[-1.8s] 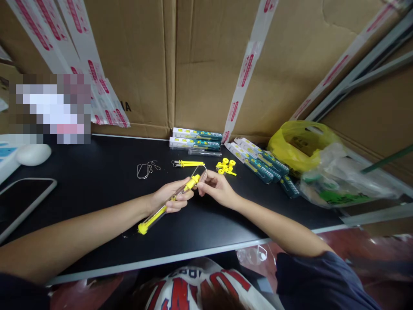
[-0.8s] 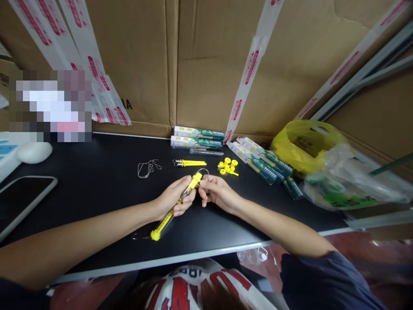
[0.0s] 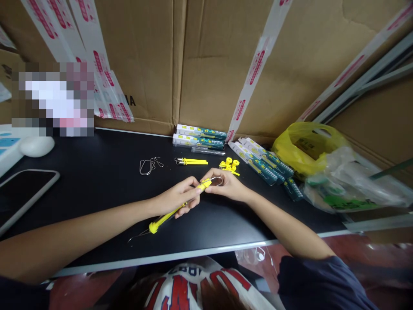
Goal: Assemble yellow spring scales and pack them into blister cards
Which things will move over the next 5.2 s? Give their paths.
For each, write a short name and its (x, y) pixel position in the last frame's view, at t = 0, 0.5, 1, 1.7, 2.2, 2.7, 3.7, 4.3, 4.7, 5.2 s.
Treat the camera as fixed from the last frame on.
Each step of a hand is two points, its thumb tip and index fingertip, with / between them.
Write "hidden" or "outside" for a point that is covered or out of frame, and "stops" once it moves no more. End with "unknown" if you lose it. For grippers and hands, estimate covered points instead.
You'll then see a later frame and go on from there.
assembled yellow spring scale: (182, 204) (182, 204) (179, 203) (180, 202) (181, 203) (187, 207) (217, 174) (218, 174) (224, 170) (224, 169)
left hand: (203, 189)/(198, 192) (203, 184)/(197, 192) (197, 179)/(202, 191) (196, 175)/(201, 187) (198, 178)/(201, 188) (204, 189)/(203, 189) (205, 190)/(206, 186) (204, 190)/(204, 190) (206, 197)/(207, 198) (199, 201)/(199, 205)
right hand: (205, 191)/(204, 183) (202, 182)/(203, 184) (206, 175)/(212, 187) (207, 172)/(212, 187) (204, 178)/(209, 191) (209, 172)/(205, 169) (234, 147)/(236, 156) (237, 146)/(238, 156) (246, 140)/(245, 152) (245, 141)/(245, 153)

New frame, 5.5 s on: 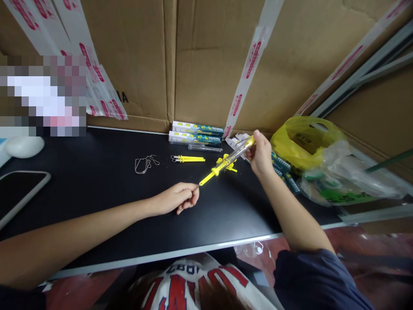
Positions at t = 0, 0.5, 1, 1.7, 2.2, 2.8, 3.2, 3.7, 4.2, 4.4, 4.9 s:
assembled yellow spring scale: (232, 157) (227, 162) (204, 185) (193, 195) (187, 191) (173, 172) (177, 168) (184, 176) (190, 187) (189, 186) (190, 189)
long white and teal box: (277, 161) (277, 161) (277, 161) (277, 161) (268, 154) (239, 152) (227, 169) (217, 184) (217, 195) (219, 186) (241, 182)
left hand: (193, 198)/(193, 203) (194, 196)/(195, 200) (195, 180)/(195, 176) (203, 195)/(204, 179) (199, 186)/(200, 178) (189, 170)/(185, 165) (191, 171)/(188, 164) (198, 184)/(195, 171) (203, 195)/(200, 182) (201, 192)/(199, 182) (201, 193)/(196, 190)
right hand: (255, 130)/(253, 143) (248, 133)/(247, 145) (217, 158)/(222, 164) (205, 169)/(210, 173) (249, 142)/(255, 140) (230, 154)/(231, 145) (221, 175)/(218, 165) (203, 194)/(201, 167) (197, 206)/(200, 182) (204, 192)/(206, 176) (209, 190)/(204, 173)

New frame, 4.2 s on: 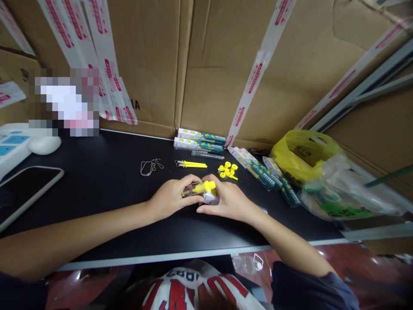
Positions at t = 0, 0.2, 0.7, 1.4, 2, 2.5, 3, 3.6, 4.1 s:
assembled yellow spring scale: (192, 190) (191, 189) (191, 193) (189, 201) (200, 181) (210, 174) (201, 189) hidden hidden
long white and teal box: (217, 199) (219, 191) (240, 187) (239, 192) (252, 186) (256, 184) (236, 194) (230, 200) (231, 204)
left hand: (204, 199)/(201, 187) (202, 196)/(200, 186) (202, 198)/(197, 195) (198, 206)/(189, 205) (194, 178)/(189, 181) (189, 168)/(185, 170) (197, 188)/(195, 189) (198, 199)/(193, 205) (200, 203)/(201, 209)
right hand: (197, 209)/(202, 186) (204, 196)/(207, 182) (209, 195)/(205, 178) (203, 200)/(195, 194) (218, 186)/(208, 175) (221, 181)/(215, 170) (205, 197)/(200, 182) (198, 207)/(193, 185) (196, 208)/(192, 185)

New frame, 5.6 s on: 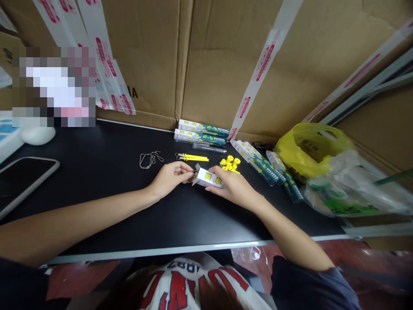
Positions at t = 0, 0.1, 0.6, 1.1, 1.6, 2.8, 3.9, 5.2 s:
long white and teal box: (223, 183) (223, 183) (224, 184) (224, 187) (220, 183) (221, 185) (225, 196) (198, 156)
left hand: (194, 174)/(192, 172) (195, 175)/(194, 172) (195, 178)/(194, 181) (195, 176)/(193, 179) (191, 179)/(197, 166) (197, 175)/(193, 177) (197, 202)/(196, 187) (165, 144)/(161, 144)
right hand: (208, 188)/(209, 175) (207, 189)/(208, 175) (208, 190)/(207, 178) (205, 190)/(204, 176) (206, 189)/(205, 173) (206, 192)/(203, 177) (204, 207)/(198, 193) (220, 170)/(223, 158)

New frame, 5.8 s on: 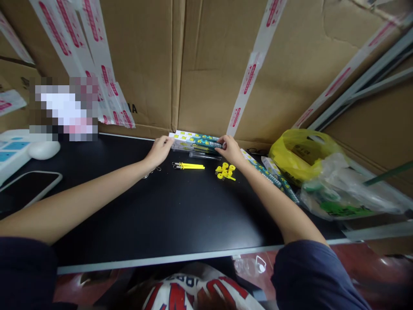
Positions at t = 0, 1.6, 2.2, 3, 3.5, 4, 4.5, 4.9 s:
yellow rod with spring: (190, 167) (190, 167) (189, 168) (190, 181) (189, 187) stops
right hand: (216, 149)/(218, 143) (220, 147)/(221, 140) (211, 172)/(210, 174) (203, 181)/(203, 180) (203, 189)/(200, 188) (220, 178)/(222, 175) (218, 177)/(218, 174) (220, 172)/(217, 168)

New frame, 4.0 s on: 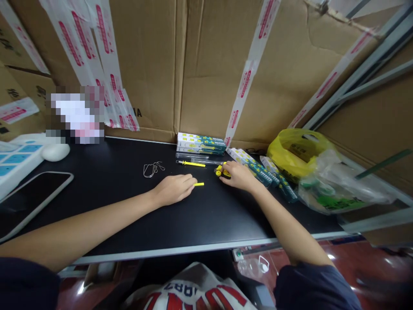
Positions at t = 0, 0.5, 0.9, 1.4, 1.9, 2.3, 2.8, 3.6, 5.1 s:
small yellow end cap: hidden (220, 170) (220, 168) (210, 178) (206, 182) (204, 180) (200, 187) (191, 188) hidden
right hand: (221, 177)/(223, 173) (219, 176)/(219, 173) (221, 171)/(218, 167) (210, 178)/(215, 177) (206, 182)/(212, 182) (205, 184)/(210, 184) (199, 192)/(203, 185) (199, 191)/(199, 190) (201, 187)/(205, 189)

